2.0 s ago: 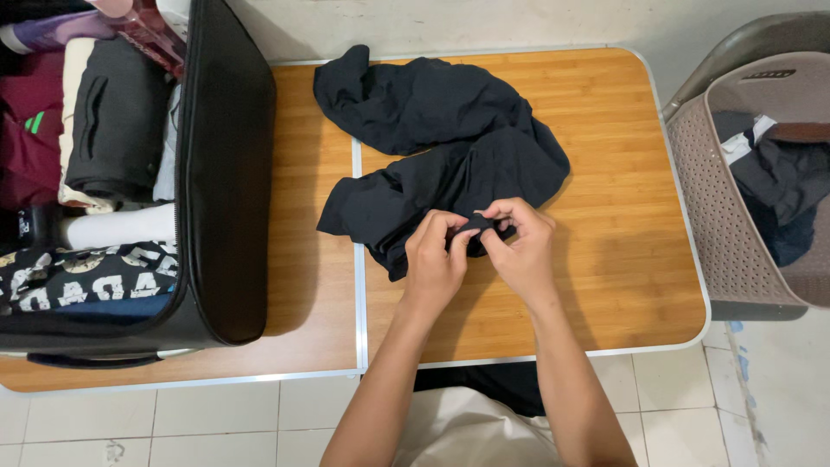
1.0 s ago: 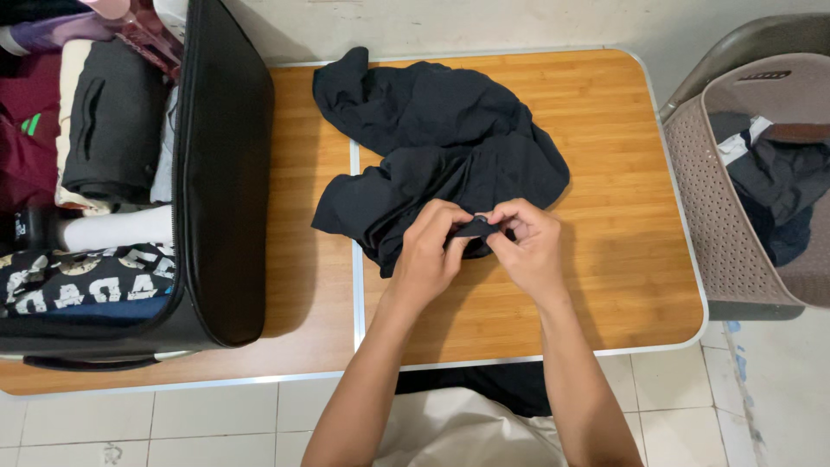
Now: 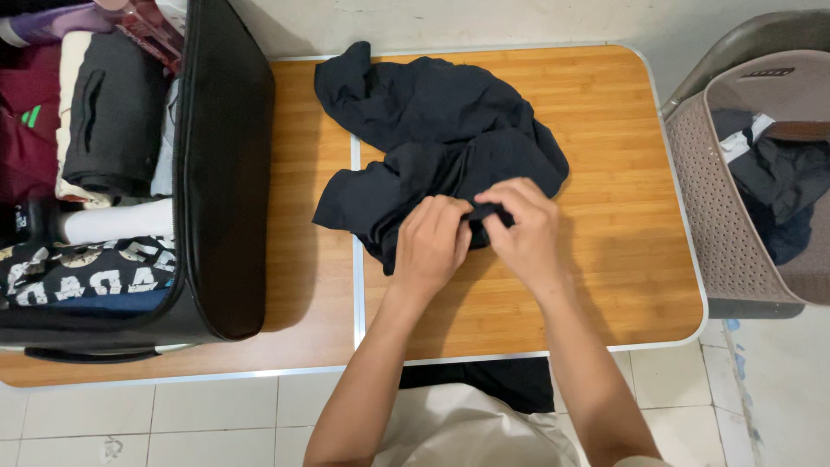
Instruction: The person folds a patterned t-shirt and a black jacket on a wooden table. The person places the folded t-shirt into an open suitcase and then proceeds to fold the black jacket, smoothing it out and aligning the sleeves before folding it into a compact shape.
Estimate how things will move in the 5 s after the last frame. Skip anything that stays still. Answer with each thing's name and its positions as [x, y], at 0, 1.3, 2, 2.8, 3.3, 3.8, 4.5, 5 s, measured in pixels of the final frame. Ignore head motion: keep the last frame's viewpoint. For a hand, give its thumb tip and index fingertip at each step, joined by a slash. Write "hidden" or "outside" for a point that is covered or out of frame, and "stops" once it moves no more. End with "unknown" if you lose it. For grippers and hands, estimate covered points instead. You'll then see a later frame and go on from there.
black trousers with white logo: [451, 152] [443, 130] [471, 149] [481, 139] [503, 149] [499, 149] [515, 153] [536, 152]
left hand: [465, 219]/[462, 207] [354, 186]/[353, 173] [507, 267]/[480, 226] [388, 227]/[363, 197] [323, 204]/[311, 167] [418, 235]/[420, 221] [539, 258]/[544, 224] [521, 231]/[535, 217]
right hand: [490, 208]/[484, 195] [595, 123]/[587, 105] [611, 181]/[628, 147] [498, 238]/[490, 206] [562, 242]/[559, 210] [540, 239]/[546, 234] [642, 224]/[656, 224] [726, 221]/[722, 222]

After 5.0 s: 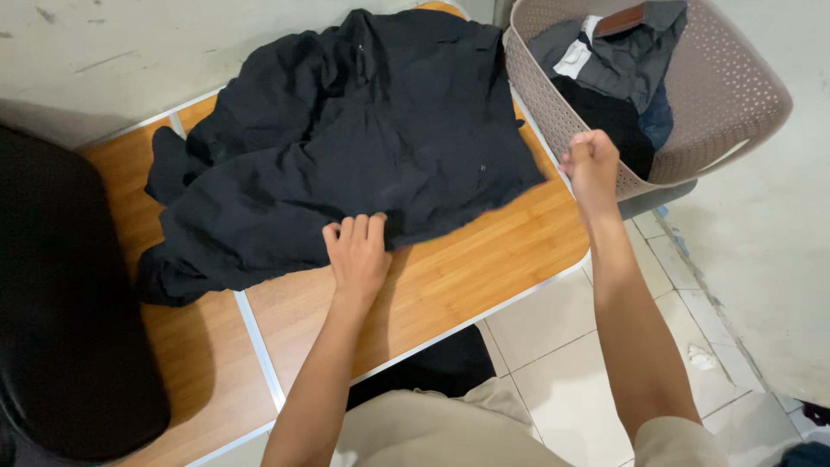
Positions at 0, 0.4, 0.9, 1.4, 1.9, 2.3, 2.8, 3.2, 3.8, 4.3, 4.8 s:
black trousers with white logo: [357, 156] [354, 159] [360, 158] [366, 160] [363, 160] [351, 159] [369, 193] [373, 220] [372, 223] [364, 228] [374, 230]
left hand: [380, 236]/[385, 217] [432, 256]/[424, 238] [426, 257]/[406, 230] [408, 235]/[409, 239] [429, 264]/[423, 241] [321, 208]/[298, 170] [337, 261]/[311, 225] [299, 250]/[283, 230] [181, 222]/[178, 223] [213, 256]/[190, 221] [249, 234]/[248, 228]
right hand: [572, 142]/[570, 144] [506, 175]/[527, 166] [515, 156]/[524, 150] [537, 170]/[547, 155] [486, 189]/[495, 158] [380, 180]/[380, 152] [380, 223]/[379, 189] [399, 250]/[397, 224] [391, 198]/[396, 170] [391, 206]/[386, 185] [406, 187]/[401, 166]

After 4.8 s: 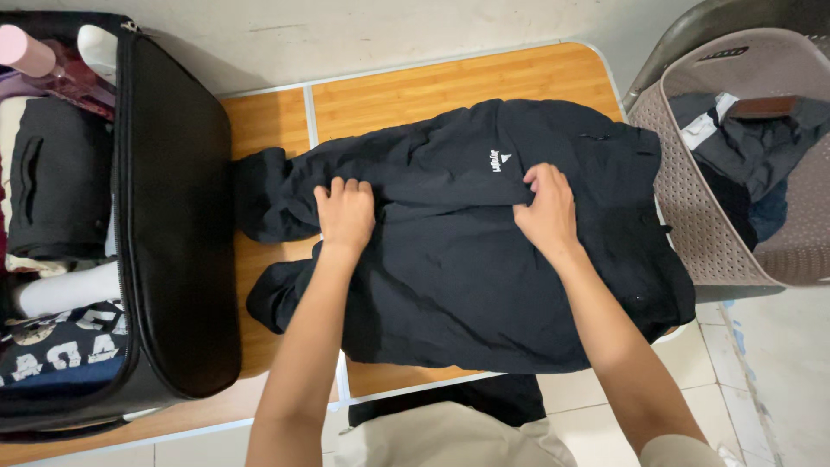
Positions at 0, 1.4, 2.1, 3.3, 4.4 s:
black trousers with white logo: [480, 233] [476, 243] [462, 217] [481, 205] [471, 163]
left hand: [360, 201]/[362, 195] [404, 142]/[401, 138] [369, 99]/[370, 97] [529, 338]/[529, 290] [406, 136]/[402, 127]
right hand: [525, 202]/[530, 181] [547, 135]/[550, 119] [551, 104]/[555, 88] [575, 300]/[576, 270] [665, 144]/[689, 132]

